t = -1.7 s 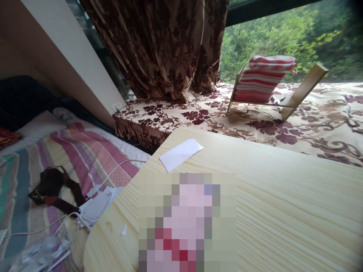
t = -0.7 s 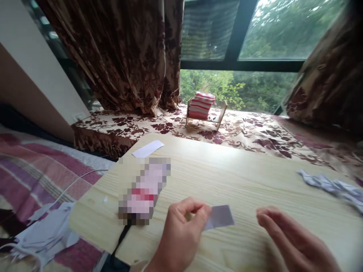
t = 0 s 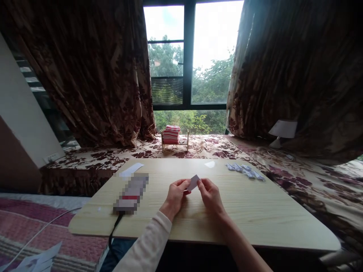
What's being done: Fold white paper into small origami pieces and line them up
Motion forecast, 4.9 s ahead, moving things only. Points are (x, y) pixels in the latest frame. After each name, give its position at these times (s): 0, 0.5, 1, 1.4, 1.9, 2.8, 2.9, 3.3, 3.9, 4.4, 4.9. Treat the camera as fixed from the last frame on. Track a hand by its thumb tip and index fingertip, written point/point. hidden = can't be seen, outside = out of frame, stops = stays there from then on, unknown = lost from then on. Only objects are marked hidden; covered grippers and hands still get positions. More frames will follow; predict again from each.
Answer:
white folded paper: (193, 183) (195, 190) (192, 186) (193, 186) (188, 189) (186, 186) (188, 185) (188, 187) (190, 186) (187, 188) (186, 187)
left hand: (192, 181)/(192, 182) (194, 186)/(195, 190) (185, 178)/(182, 174) (190, 183)/(192, 186) (185, 186)/(188, 190) (183, 182)/(186, 185) (183, 182)/(186, 185) (184, 183)/(187, 186) (176, 179)/(178, 181) (185, 183)/(187, 188) (179, 183)/(182, 187)

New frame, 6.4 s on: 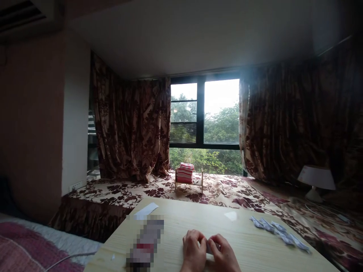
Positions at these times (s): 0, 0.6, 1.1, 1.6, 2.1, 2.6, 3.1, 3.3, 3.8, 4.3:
white folded paper: (208, 246) (207, 240) (210, 243) (209, 243) (210, 240) (210, 242) (204, 238) (209, 239) (210, 243) (213, 249)
left hand: (202, 238)/(206, 243) (203, 235)/(206, 240) (202, 229)/(198, 221) (202, 233)/(203, 233) (202, 233)/(207, 242) (205, 235)/(208, 243) (200, 231)/(204, 241) (203, 233)/(207, 242) (205, 235)/(208, 246) (210, 240)/(211, 252)
right hand: (210, 237)/(209, 245) (208, 235)/(208, 230) (211, 235)/(211, 229) (212, 234)/(213, 228) (215, 230)/(213, 233) (212, 235)/(211, 242) (220, 229)/(217, 236) (215, 232)/(213, 237) (224, 248)/(221, 236) (220, 259)/(214, 242)

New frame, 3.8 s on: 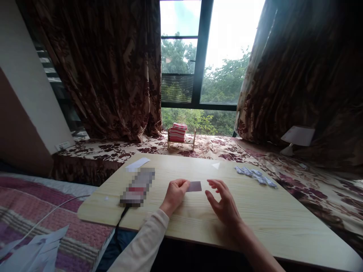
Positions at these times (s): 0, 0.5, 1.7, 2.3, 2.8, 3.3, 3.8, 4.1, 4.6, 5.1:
white folded paper: (194, 187) (197, 191) (200, 191) (197, 186) (195, 186) (196, 186) (197, 184) (196, 181) (204, 196) (204, 217)
left hand: (190, 181)/(192, 189) (194, 185)/(194, 193) (196, 182)/(198, 194) (195, 183)/(196, 191) (194, 183)/(193, 192) (194, 183)/(193, 192) (197, 183)/(197, 176) (196, 188)/(194, 172) (202, 194)/(202, 193) (198, 212)/(204, 211)
right hand: (206, 189)/(205, 181) (202, 197)/(198, 186) (208, 191)/(202, 188) (201, 181)/(197, 185) (201, 193)/(199, 186) (201, 193)/(199, 186) (203, 185)/(201, 186) (205, 178)/(203, 180) (212, 187)/(210, 187) (210, 207)/(214, 208)

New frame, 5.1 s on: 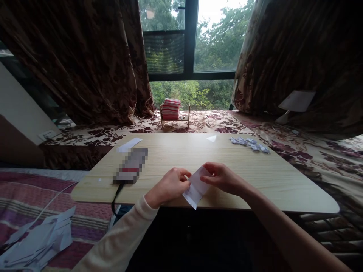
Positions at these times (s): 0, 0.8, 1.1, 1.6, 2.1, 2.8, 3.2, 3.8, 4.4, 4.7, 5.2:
white folded paper: (196, 187) (199, 171) (205, 182) (196, 187) (197, 196) (196, 201) stops
left hand: (190, 184)/(196, 182) (178, 156)/(188, 161) (197, 170)/(201, 172) (189, 182)/(191, 178) (192, 197)/(197, 193) (192, 197)/(197, 192) (192, 197)/(196, 192) (188, 197)/(194, 192) (189, 196)/(194, 193) (189, 195)/(194, 188) (189, 194)/(197, 186)
right hand: (202, 178)/(206, 178) (206, 174)/(206, 176) (216, 182)/(215, 187) (202, 176)/(202, 180) (199, 179)/(204, 184) (201, 188)/(199, 189) (203, 192)/(202, 195) (203, 194)/(203, 198) (203, 195)/(203, 200) (204, 194)/(201, 199) (214, 197)/(201, 200)

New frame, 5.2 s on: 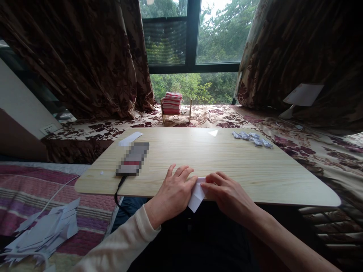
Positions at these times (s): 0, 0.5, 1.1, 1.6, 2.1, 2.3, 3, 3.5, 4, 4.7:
left hand: (191, 187)/(199, 179) (191, 187)/(199, 180) (187, 186)/(196, 180) (191, 190)/(194, 184) (190, 186)/(191, 183) (190, 189)/(191, 184) (185, 187)/(194, 182) (191, 185)/(198, 181) stops
right hand: (215, 190)/(202, 192) (214, 189)/(202, 193) (214, 190)/(201, 193) (206, 190)/(201, 192) unknown

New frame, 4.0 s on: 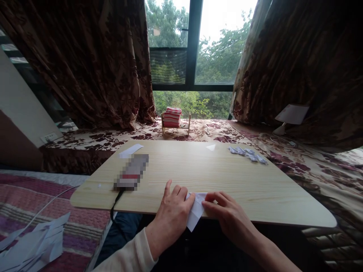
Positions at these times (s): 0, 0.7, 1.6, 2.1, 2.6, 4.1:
left hand: (189, 203)/(196, 195) (189, 204)/(196, 197) (194, 200)/(194, 196) (195, 204)/(193, 196) (195, 204)/(193, 196) (194, 187)/(197, 192)
right hand: (218, 209)/(200, 207) (214, 198)/(208, 200) (209, 203)/(200, 194) (214, 201)/(202, 195) unknown

